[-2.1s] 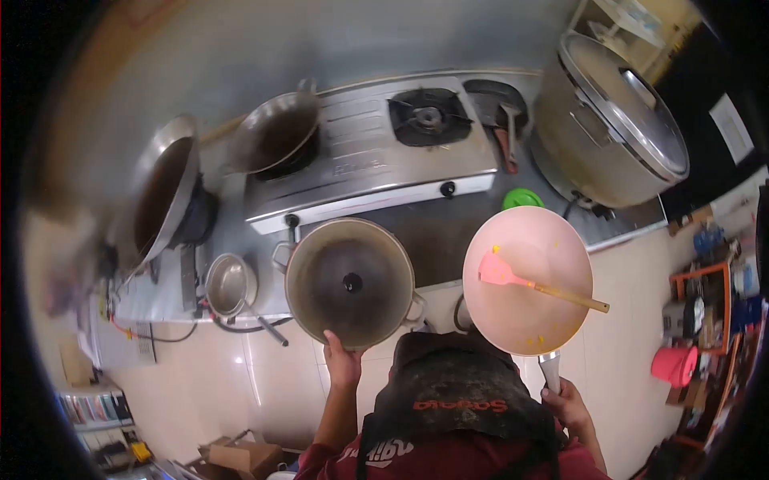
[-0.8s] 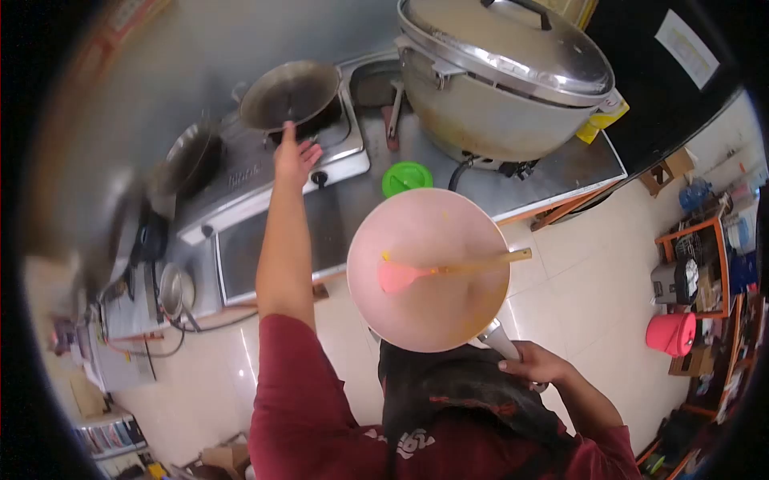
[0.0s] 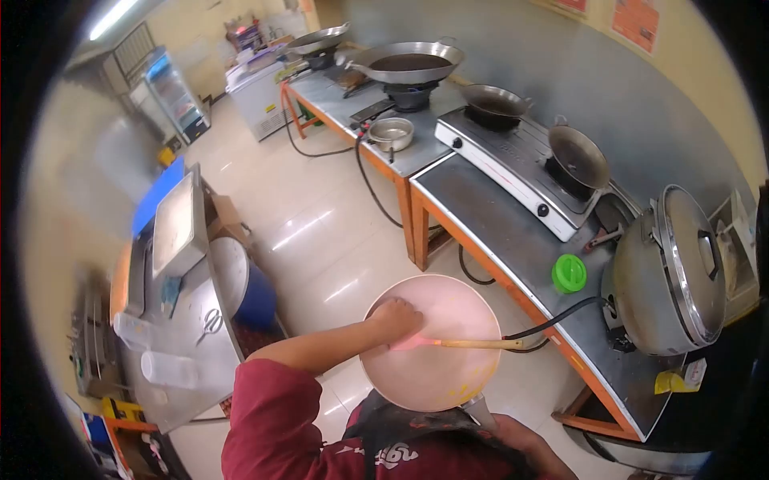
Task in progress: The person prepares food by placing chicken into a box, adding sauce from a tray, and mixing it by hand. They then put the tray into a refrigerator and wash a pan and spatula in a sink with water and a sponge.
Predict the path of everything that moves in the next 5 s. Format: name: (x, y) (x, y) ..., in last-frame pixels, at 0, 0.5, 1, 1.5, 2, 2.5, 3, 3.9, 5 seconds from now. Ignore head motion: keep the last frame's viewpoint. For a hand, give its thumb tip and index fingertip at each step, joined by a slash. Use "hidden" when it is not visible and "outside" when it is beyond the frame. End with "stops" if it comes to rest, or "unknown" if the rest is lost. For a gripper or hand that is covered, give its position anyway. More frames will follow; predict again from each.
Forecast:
pink frying pan: (433, 343) (288, 433) outside (144, 474) (113, 422) (92, 369) (82, 339) (77, 308) (91, 319)
pink spatula with wooden handle: (452, 343) (294, 442) outside (143, 468) (114, 419) (93, 366) (82, 337) (79, 304) (90, 313)
small yellow food scrap: (365, 463) outside hidden hidden hidden hidden hidden hidden hidden
left hand: (422, 337)/(409, 322) outside unknown
right hand: (475, 430)/(473, 431) outside outside (152, 470)/(156, 470) (122, 430)/(124, 431) (99, 377)/(100, 377) (86, 348)/(88, 348) (78, 310)/(80, 309) (93, 319)/(95, 320)

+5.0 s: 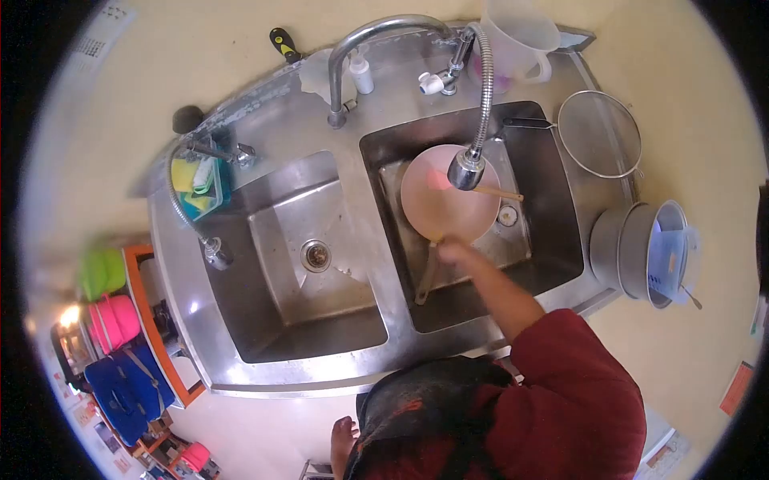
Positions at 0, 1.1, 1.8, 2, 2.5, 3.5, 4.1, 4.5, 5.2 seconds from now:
pink frying pan: (449, 194) (449, 194) (448, 197) (453, 198) (465, 202) (465, 196) (455, 198) (460, 196) (467, 215)
pink spatula with wooden handle: (477, 187) hidden hidden hidden hidden (464, 203) (472, 242) (507, 223) (477, 205)
left hand: (348, 420)/(350, 419) (458, 172)/(467, 175) (441, 268)/(427, 262) (437, 272)/(427, 268) (439, 276)/(431, 271) (420, 200)/(432, 194) (432, 266)/(421, 265) (446, 268)/(432, 273) (468, 280)/(463, 285)
right hand: (437, 254)/(437, 255) (469, 167)/(477, 153) (502, 182)/(504, 175) (494, 180)/(495, 173) (501, 210)/(500, 207) (480, 228)/(478, 226) (484, 243)/(483, 241) (513, 222)/(519, 217) (493, 224)/(491, 219)

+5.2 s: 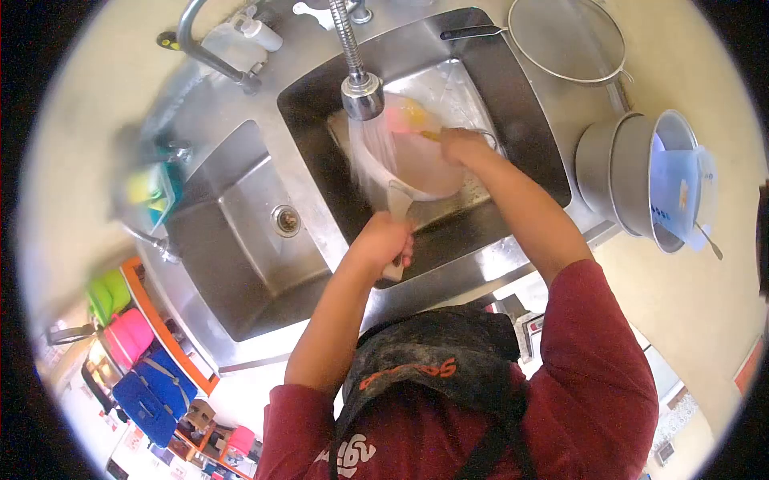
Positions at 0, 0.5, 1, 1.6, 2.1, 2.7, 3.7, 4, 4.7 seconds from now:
pink frying pan: (408, 149) (365, 150) (351, 141) (347, 160) (391, 224) (345, 238) (221, 294) (226, 288) (219, 308)
pink spatula with wooden handle: (430, 134) (460, 149) (449, 141) (361, 149) (383, 224) (446, 217) hidden hidden hidden
yellow sponge: (139, 187) (139, 187) (139, 187) (139, 187) (139, 187) (139, 187) (139, 187) (137, 189) (199, 322)
left hand: (413, 226)/(407, 232) (351, 279)/(343, 274) (322, 289)/(317, 284) (328, 314)/(325, 312) (356, 366)/(349, 361) (331, 381)/(327, 378) (229, 393)/(224, 380) (238, 387)/(237, 378) (236, 399)/(238, 385)
right hand: (452, 154)/(451, 148) (481, 164)/(473, 154) (489, 136)/(463, 130) (401, 196)/(400, 192) (400, 255)/(412, 267) (455, 240)/(448, 245) (101, 290)/(103, 281) (137, 204)/(133, 191) (202, 335)/(195, 321)

